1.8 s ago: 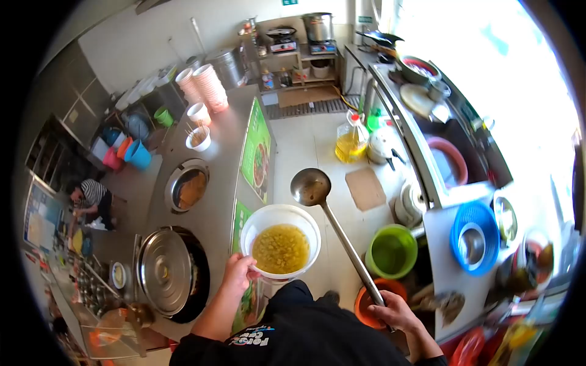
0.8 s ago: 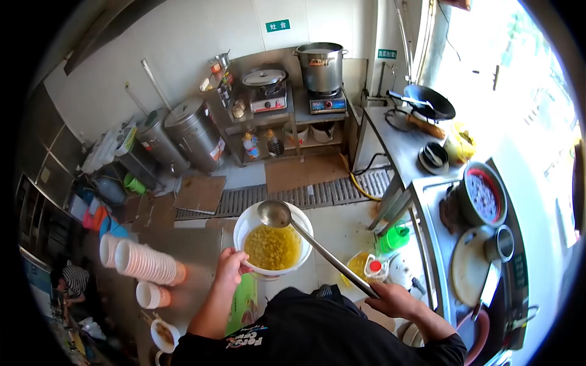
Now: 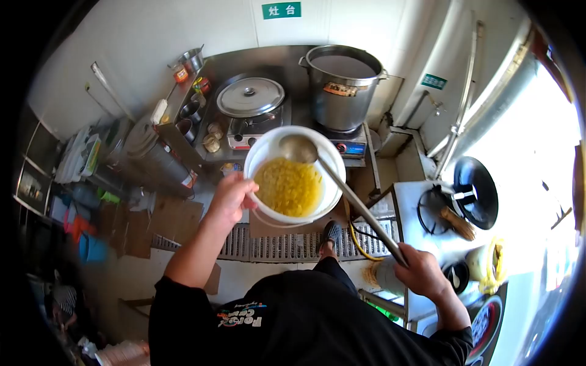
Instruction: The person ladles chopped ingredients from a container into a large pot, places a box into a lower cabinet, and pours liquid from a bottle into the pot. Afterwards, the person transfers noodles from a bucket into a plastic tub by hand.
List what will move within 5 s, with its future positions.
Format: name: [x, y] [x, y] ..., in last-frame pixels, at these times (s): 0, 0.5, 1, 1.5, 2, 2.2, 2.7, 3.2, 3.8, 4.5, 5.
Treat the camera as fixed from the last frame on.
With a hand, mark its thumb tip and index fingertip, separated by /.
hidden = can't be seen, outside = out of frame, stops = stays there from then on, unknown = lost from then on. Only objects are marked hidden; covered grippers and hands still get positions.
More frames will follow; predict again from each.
white plastic tub with red and yellow label: [294, 177] [309, 75] [296, 57] [293, 58] [292, 58] [291, 57] [288, 57] [287, 57] [290, 56] [287, 55] [285, 57]
long steel ladle: [339, 183] [344, 72] [320, 55] [322, 55] [319, 51] [317, 54] [324, 51] [329, 48] [359, 52] [313, 62] [319, 51]
left hand: [253, 181]/[251, 178] [280, 72]/[277, 73] [276, 51]/[274, 52] stops
right hand: [398, 266]/[399, 252] [406, 109]/[400, 94] [370, 74]/[363, 63] [363, 61]/[360, 57] [367, 59]/[362, 52] [364, 63]/[358, 56] [353, 53]/[357, 56] [366, 45]/[359, 55] [389, 63]/[386, 68] [360, 72]/[349, 62] [351, 49]/[353, 55]

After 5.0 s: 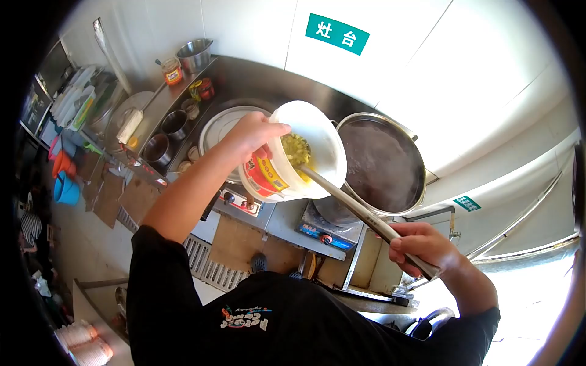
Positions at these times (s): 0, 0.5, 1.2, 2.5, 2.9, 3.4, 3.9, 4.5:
long steel ladle: [346, 199] [385, 195] [389, 179] [391, 196] [412, 197] [348, 173] [352, 198] [390, 192]
right hand: [396, 241]/[392, 249] [440, 264]/[420, 254] [419, 275]/[428, 248] [442, 263]/[423, 254] [427, 273]/[427, 257] [402, 246]/[404, 219] [399, 238]/[391, 241] [444, 261]/[425, 248]

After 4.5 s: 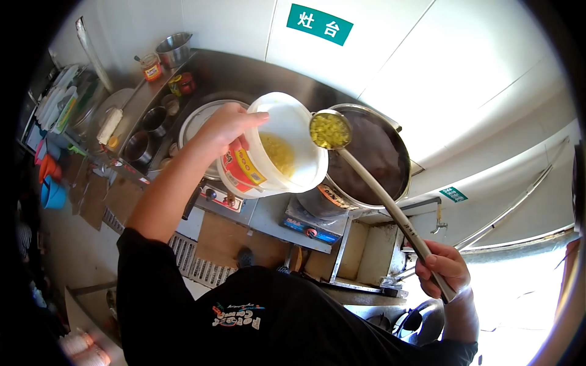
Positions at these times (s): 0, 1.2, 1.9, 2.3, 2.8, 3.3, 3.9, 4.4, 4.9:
long steel ladle: [374, 186] [325, 181] [353, 191] [395, 196] [383, 170] [331, 185] [345, 185] [394, 192] [389, 170]
left hand: [267, 114]/[253, 125] [273, 118]/[255, 121] [269, 112]/[253, 119] [268, 110]/[253, 121] [274, 111]/[258, 118] [279, 115]/[261, 115] [270, 110]/[254, 115] [271, 107]/[257, 116] [275, 106]/[258, 112]
right hand: [433, 257]/[411, 243] [376, 226]/[368, 201] [417, 252]/[394, 243] [425, 255]/[415, 241] [414, 267]/[423, 240] [384, 226]/[373, 202] [413, 245]/[392, 230] [428, 254]/[419, 238] [412, 265]/[421, 239]

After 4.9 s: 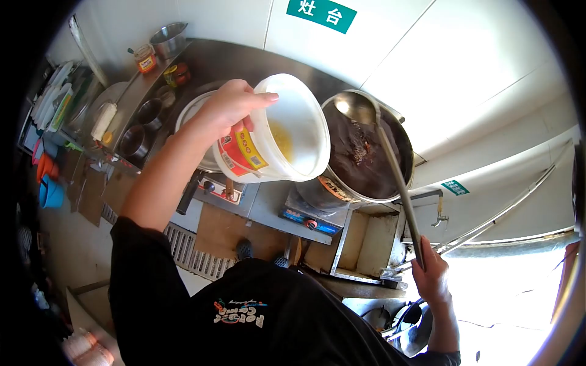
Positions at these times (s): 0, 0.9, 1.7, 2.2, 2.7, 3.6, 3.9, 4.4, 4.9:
white plastic tub with red and yellow label: [274, 129] [272, 129] [279, 131] [283, 130] [280, 126] [272, 130] [275, 138] [230, 189] [138, 313]
long steel ladle: [394, 164] [342, 188] [403, 193] [388, 166] [332, 179] [390, 197] [403, 187] [337, 157] [193, 284]
left hand: [276, 96]/[257, 102] [279, 100]/[261, 105] [272, 95]/[257, 104] [279, 97]/[259, 104] [283, 97]/[261, 101] [266, 95]/[254, 105] [260, 108]/[254, 116] [182, 169]/[186, 175] [113, 329]/[114, 324]
right hand: [416, 263]/[425, 236] [406, 233]/[384, 219] [436, 263]/[427, 240] [418, 269]/[428, 243] [381, 228]/[376, 196] [409, 278]/[409, 250] [406, 278]/[417, 253] [387, 279]/[398, 262] [293, 355]/[266, 323]

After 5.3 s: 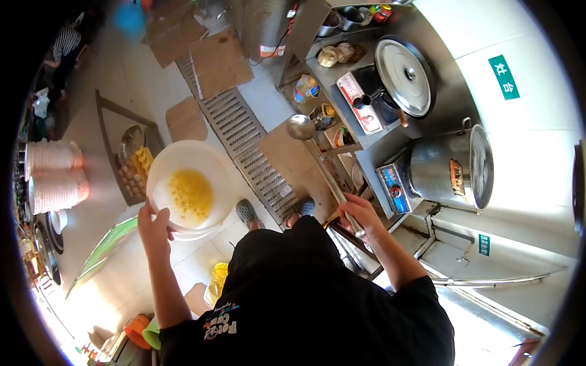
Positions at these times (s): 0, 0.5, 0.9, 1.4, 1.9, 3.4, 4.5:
white plastic tub with red and yellow label: [192, 188] [159, 212] [163, 228] [160, 259] [130, 323] [87, 357] outside
long steel ladle: [325, 172] [339, 142] [325, 142] hidden hidden hidden hidden
left hand: [167, 208]/[163, 202] [143, 232]/[144, 238] [149, 243]/[152, 246] [147, 290]/[149, 292] [135, 345]/[139, 347] outside outside
right hand: [344, 210]/[337, 205] [332, 141]/[331, 144] [347, 138]/[340, 140] [295, 170]/[296, 174] [176, 213]/[180, 215] [72, 311]/[72, 309] [72, 318]/[72, 316]

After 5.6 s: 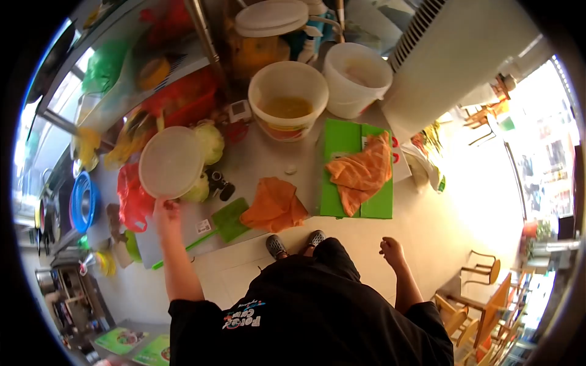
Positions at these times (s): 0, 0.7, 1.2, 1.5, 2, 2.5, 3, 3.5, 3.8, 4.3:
round white plastic lid: [171, 163] [289, 90] stops
orange patterned cloth: [361, 172] [357, 172] [370, 151] [285, 225] [270, 192] [269, 187] stops
left hand: [164, 196]/[163, 198] [285, 119]/[286, 112] [354, 198]/[339, 177] [296, 236]/[290, 223] [258, 210]/[260, 213] [325, 222]/[327, 226] [328, 220]/[339, 212] [289, 284]/[291, 284] [277, 325]/[275, 324] [261, 354]/[258, 352]
right hand: [382, 243]/[383, 239] [372, 183]/[372, 168] [394, 160]/[391, 159] [328, 241]/[317, 227] [396, 145]/[396, 134] [384, 144]/[387, 137] [384, 142]/[384, 139] [383, 228]/[382, 228] [273, 252]/[270, 241] [258, 252]/[260, 245]

